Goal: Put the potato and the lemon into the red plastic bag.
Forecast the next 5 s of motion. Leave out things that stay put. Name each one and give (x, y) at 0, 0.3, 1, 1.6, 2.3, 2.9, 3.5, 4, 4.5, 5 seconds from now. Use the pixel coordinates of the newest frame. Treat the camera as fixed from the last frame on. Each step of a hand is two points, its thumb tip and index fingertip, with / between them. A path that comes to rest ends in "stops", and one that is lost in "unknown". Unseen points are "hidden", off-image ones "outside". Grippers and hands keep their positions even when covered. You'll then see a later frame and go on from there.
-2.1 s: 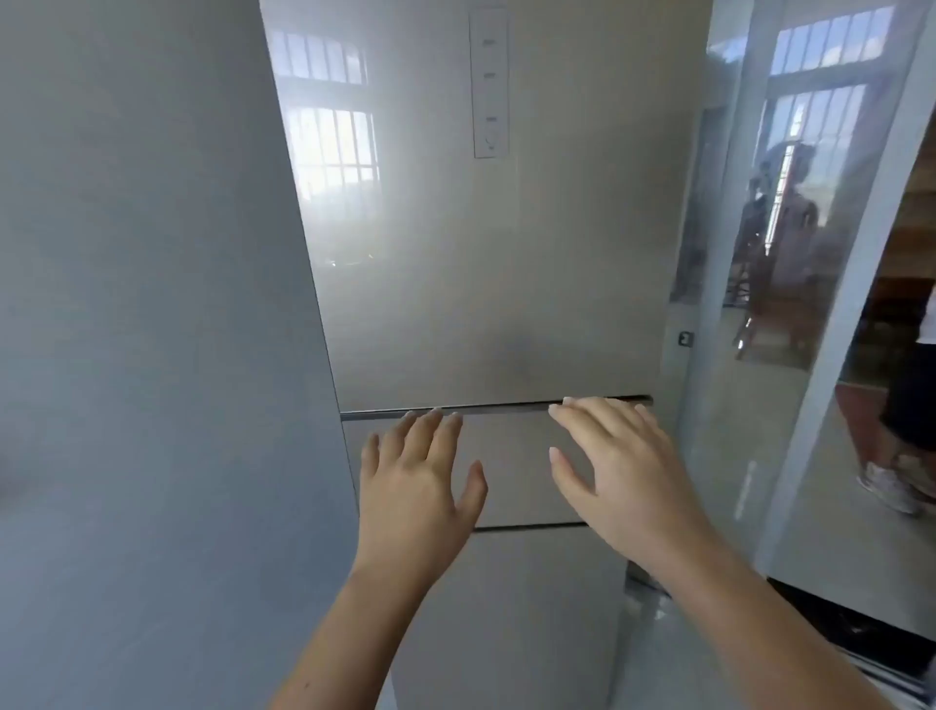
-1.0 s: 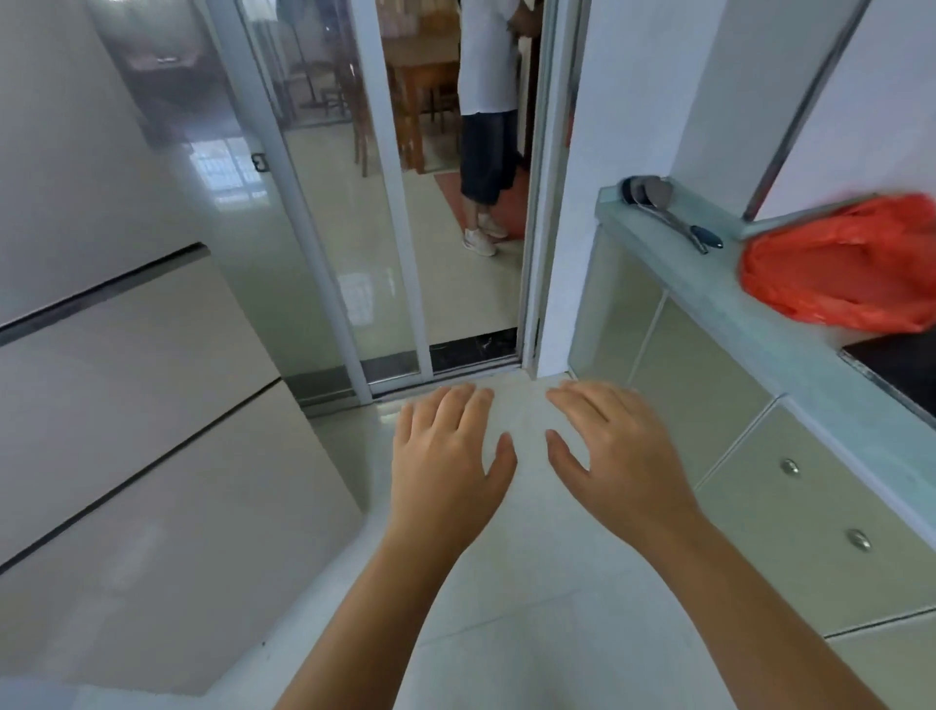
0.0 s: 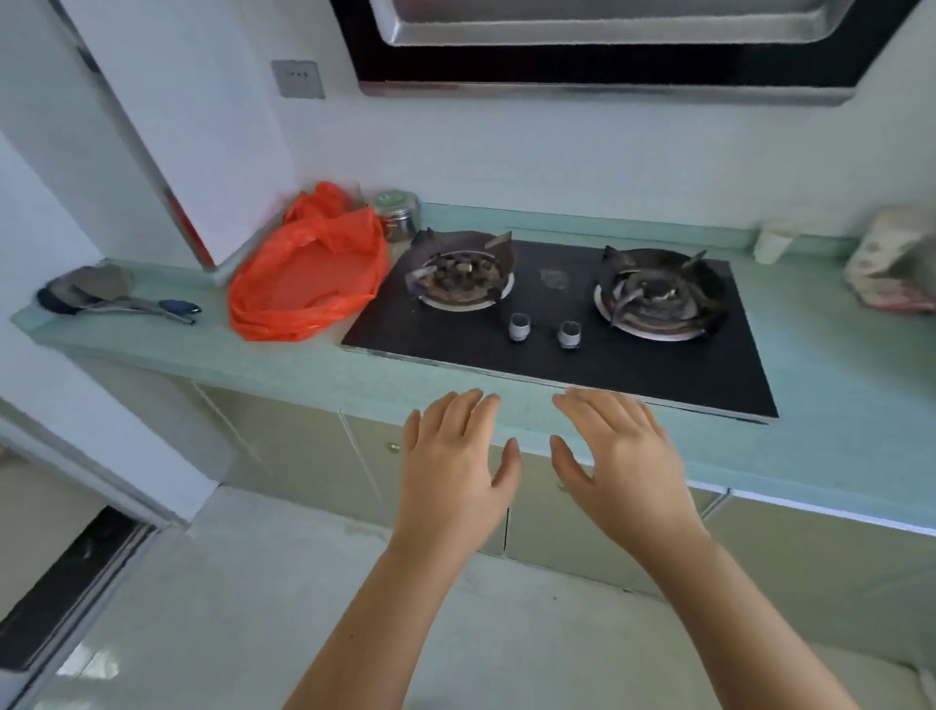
left hand: (508, 436)/(491, 408) (562, 402)/(552, 379) (805, 449)/(811, 421) outside outside outside outside outside outside outside
right hand: (560, 433)/(561, 405) (634, 402)/(641, 381) (902, 491)/(932, 481) outside outside unknown

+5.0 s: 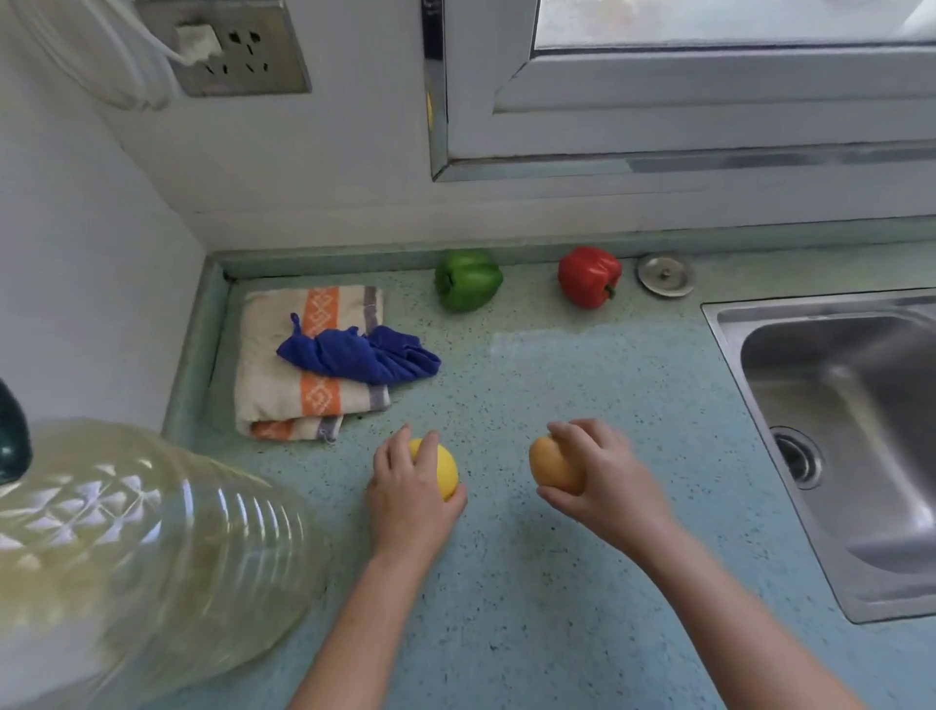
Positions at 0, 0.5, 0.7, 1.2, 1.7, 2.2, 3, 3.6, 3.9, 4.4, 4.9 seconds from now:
potato: (556, 463) (596, 493) (663, 550) outside hidden hidden hidden hidden hidden hidden hidden
yellow lemon: (434, 468) (475, 498) (549, 538) outside hidden hidden hidden hidden hidden hidden hidden
left hand: (461, 478)/(430, 428) (506, 512)/(470, 456) (586, 559)/(552, 489) outside unknown
right hand: (536, 483)/(547, 416) (572, 514)/(592, 439) (633, 571)/(664, 495) outside unknown

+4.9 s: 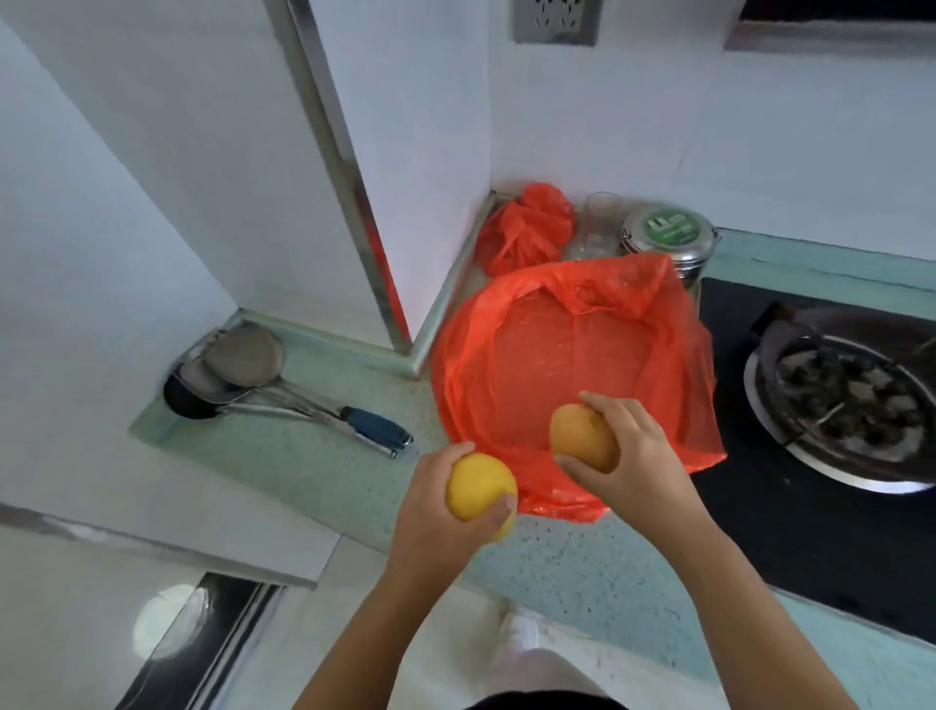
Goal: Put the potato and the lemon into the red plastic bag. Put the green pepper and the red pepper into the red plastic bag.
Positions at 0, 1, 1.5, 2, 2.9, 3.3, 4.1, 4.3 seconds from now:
potato: (584, 436) (603, 318) (601, 318) (610, 318) (610, 318) hidden hidden hidden
yellow lemon: (481, 492) (552, 312) (554, 306) (546, 319) (546, 319) hidden hidden hidden
left hand: (514, 501)/(480, 440) (573, 305)/(550, 285) (577, 298)/(545, 281) (569, 291)/(538, 289) (899, 636)/(934, 600) outside unknown
right hand: (554, 458)/(579, 390) (585, 316)/(613, 283) (583, 316)/(615, 288) (604, 330)/(628, 311) outside unknown

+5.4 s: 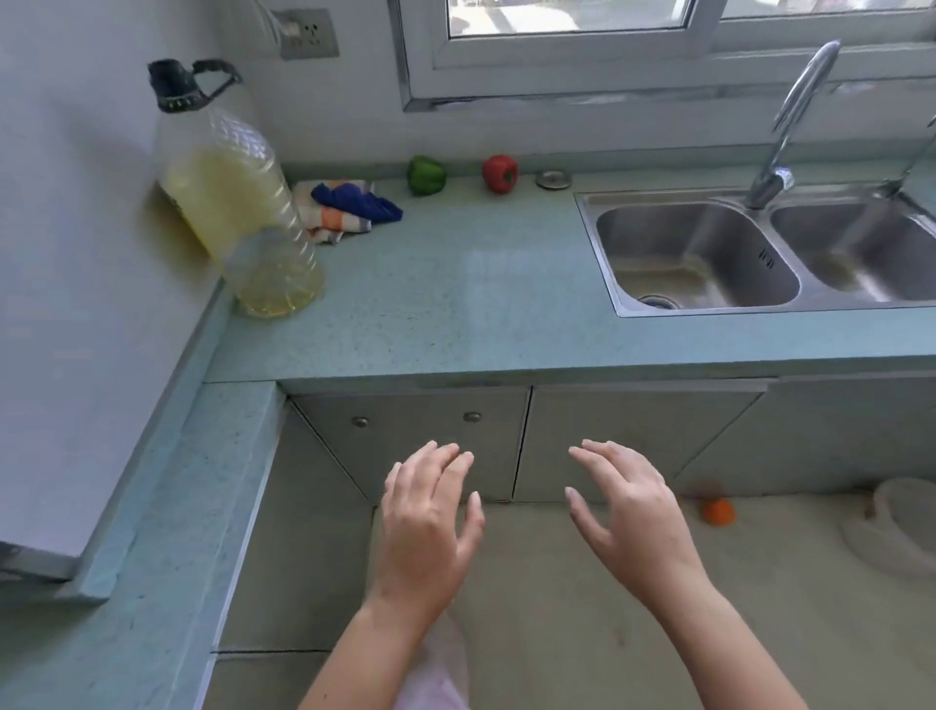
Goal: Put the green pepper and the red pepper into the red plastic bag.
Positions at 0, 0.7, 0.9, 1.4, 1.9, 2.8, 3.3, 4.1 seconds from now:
green bell pepper: (426, 176) (426, 176) (426, 176) (426, 176) (426, 176) (431, 173) (437, 159) (380, 216)
red bell pepper: (500, 174) (500, 174) (500, 174) (500, 174) (500, 174) (498, 174) (496, 167) (435, 213)
left hand: (471, 493)/(466, 456) (387, 307)/(388, 293) (385, 284)/(385, 275) (418, 195)/(416, 190) (432, 166)/(427, 167) (437, 187)/(429, 161) (448, 162)/(432, 141) (390, 206)/(368, 195)
right hand: (574, 488)/(575, 457) (424, 298)/(437, 294) (426, 277)/(435, 266) (474, 200)/(480, 184) (494, 175)/(498, 157) (487, 180)/(494, 158) (481, 173)/(490, 150) (423, 224)/(423, 190)

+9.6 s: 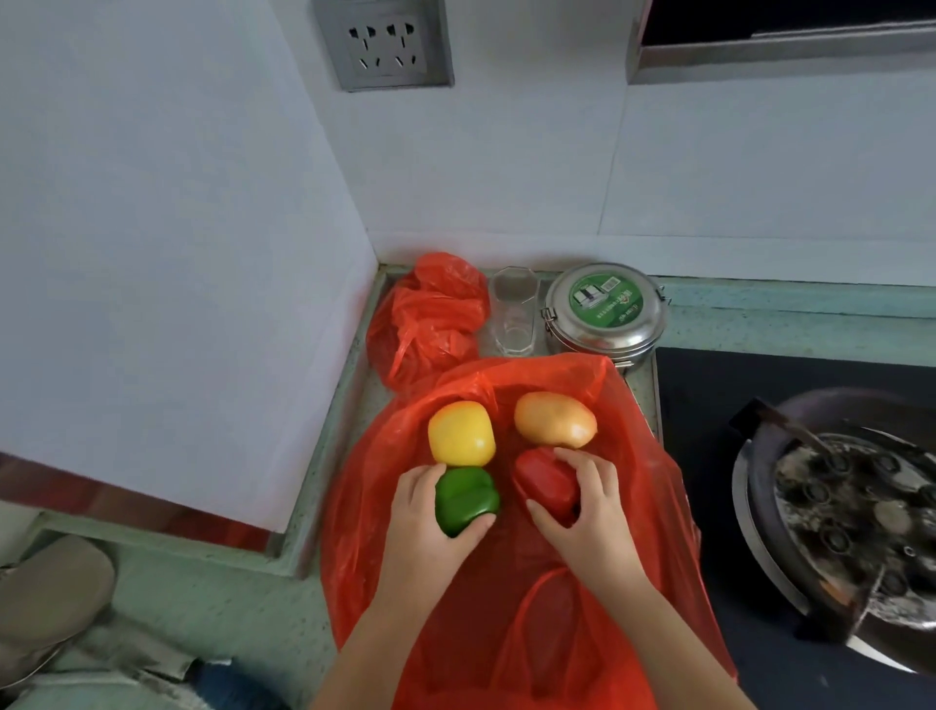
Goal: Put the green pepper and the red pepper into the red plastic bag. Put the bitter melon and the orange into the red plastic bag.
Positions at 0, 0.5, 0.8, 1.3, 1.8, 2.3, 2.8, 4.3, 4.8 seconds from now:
left hand: (490, 517)/(448, 463) (499, 519)/(455, 457) (488, 543)/(453, 487) (451, 686)/(447, 604) outside unknown
right hand: (527, 504)/(551, 449) (537, 502)/(572, 445) (548, 539)/(581, 477) outside/(565, 625) outside unknown

